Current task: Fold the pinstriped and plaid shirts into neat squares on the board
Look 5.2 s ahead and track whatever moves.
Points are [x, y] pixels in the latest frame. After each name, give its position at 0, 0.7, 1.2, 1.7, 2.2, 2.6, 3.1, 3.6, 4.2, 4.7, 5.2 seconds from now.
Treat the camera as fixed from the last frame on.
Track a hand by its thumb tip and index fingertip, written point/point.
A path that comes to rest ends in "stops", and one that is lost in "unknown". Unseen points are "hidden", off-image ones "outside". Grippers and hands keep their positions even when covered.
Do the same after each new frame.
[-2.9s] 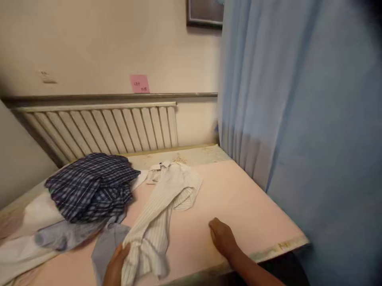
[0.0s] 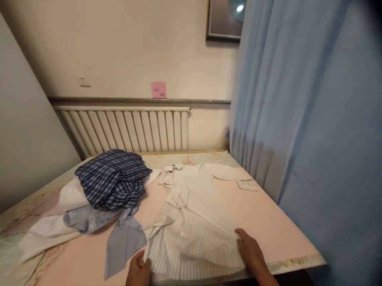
white pinstriped shirt: [192, 216] [190, 212] [187, 214] [185, 215] [182, 217] [183, 219] [185, 215] [187, 215] stops
left hand: [144, 255]/[142, 250] [161, 223]/[164, 212] unknown
right hand: [241, 238]/[236, 229] [214, 225]/[210, 217] [215, 225]/[211, 217] [215, 225]/[211, 217] [216, 225]/[211, 217] [217, 225]/[213, 218] [226, 218]/[224, 210] [231, 215]/[229, 212] [233, 220]/[232, 213] [238, 227]/[236, 221] [242, 230]/[240, 222]

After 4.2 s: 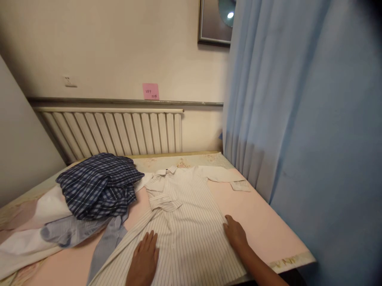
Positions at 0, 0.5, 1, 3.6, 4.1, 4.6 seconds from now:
white pinstriped shirt: [181, 221] [182, 221] [182, 221] [171, 201] [169, 200] [175, 201]
right hand: [227, 223]/[226, 216] [232, 231]/[230, 224] [236, 233]/[234, 225] [155, 162]/[154, 161] [163, 174]/[160, 169] [202, 214]/[198, 204]

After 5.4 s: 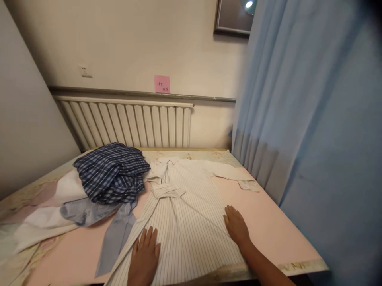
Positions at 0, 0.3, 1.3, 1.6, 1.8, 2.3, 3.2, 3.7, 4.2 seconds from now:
white pinstriped shirt: [184, 211] [183, 212] [180, 217] [180, 218] [181, 220] [181, 221] [180, 222] [180, 222] [182, 216]
left hand: [156, 245]/[155, 231] [129, 247]/[125, 236] [108, 266]/[112, 270] [108, 276]/[112, 278] [108, 278]/[111, 274] outside/[185, 268] [182, 284]/outside outside [188, 240]/[188, 228]
right hand: [226, 216]/[225, 209] [231, 216]/[228, 212] [233, 220]/[232, 214] [241, 228]/[237, 222] [244, 230]/[241, 227] outside/[189, 271] [194, 261]/[195, 275] unknown

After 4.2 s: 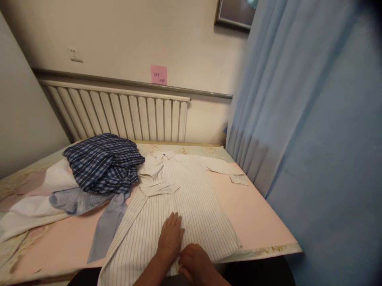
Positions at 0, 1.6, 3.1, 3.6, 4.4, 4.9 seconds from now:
white pinstriped shirt: [174, 207] [176, 191] [160, 188] [160, 198] [165, 203] [163, 202]
right hand: [183, 263]/[182, 261] [240, 172]/[240, 173] [143, 127]/[143, 132] [181, 187]/[178, 186] [202, 252]/[198, 244] [194, 248]/[188, 241]

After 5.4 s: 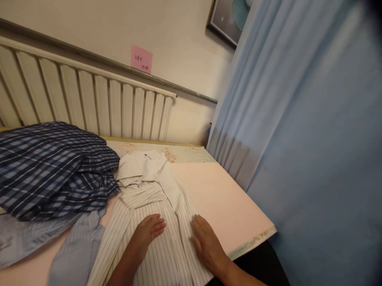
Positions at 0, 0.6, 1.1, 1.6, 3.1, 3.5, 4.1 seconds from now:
white pinstriped shirt: [157, 212] [157, 211] [153, 209] [152, 208] [154, 221] stops
left hand: [158, 216]/[160, 216] [159, 215]/[160, 217] [159, 214]/[160, 218] [159, 214]/[160, 218] outside/[107, 282] outside outside
right hand: [198, 238]/[193, 223] [190, 214]/[186, 215] [160, 188]/[162, 188] [163, 185]/[161, 187] [188, 228]/[185, 214] [190, 229]/[186, 216] [192, 229]/[188, 217]

